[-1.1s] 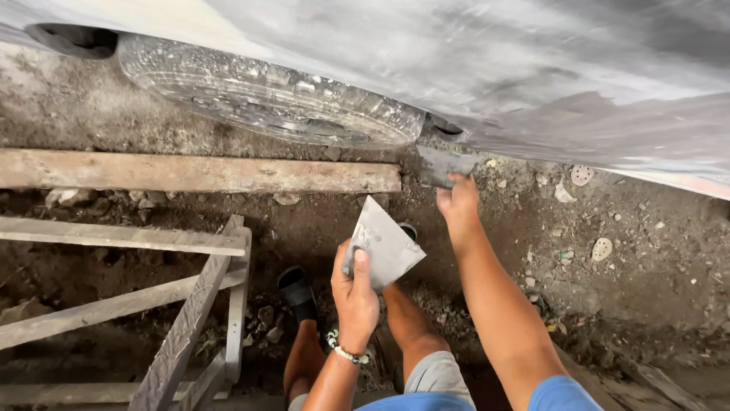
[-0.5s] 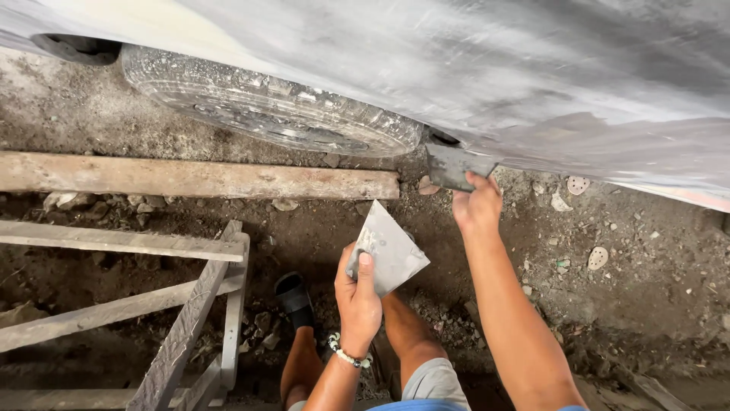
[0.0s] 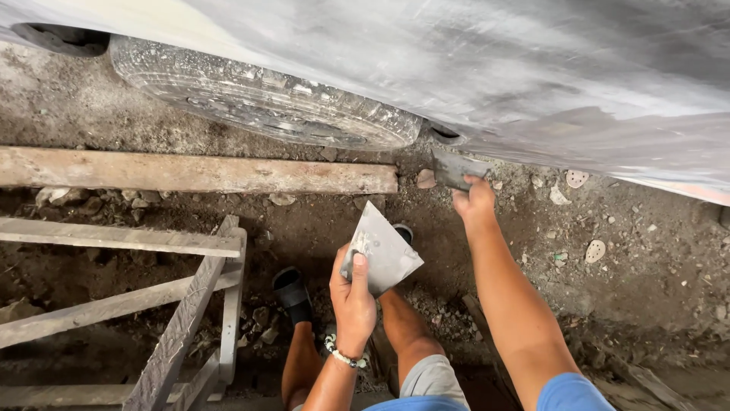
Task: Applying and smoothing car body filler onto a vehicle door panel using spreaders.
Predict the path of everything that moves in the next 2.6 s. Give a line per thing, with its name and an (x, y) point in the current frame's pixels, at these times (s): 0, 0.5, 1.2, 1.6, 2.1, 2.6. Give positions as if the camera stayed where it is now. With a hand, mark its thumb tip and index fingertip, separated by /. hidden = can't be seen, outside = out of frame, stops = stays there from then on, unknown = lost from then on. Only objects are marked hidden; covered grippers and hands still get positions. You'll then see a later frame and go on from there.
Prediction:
light gray metal spreader: (382, 250) (380, 245) (398, 250) (409, 255) (415, 251) (429, 264)
filler-coated dark gray spreader: (459, 169) (455, 160) (493, 165) (487, 196) (492, 172) (593, 224)
left hand: (360, 258)/(368, 245) (358, 250)/(367, 237) (373, 255)/(380, 242) (386, 258)/(394, 246) (397, 256)/(403, 244) (406, 267)/(414, 251)
right hand: (467, 178)/(475, 168) (467, 167)/(469, 162) (512, 170)/(515, 163) (504, 204)/(508, 187) (511, 174)/(511, 169) (609, 237)/(618, 205)

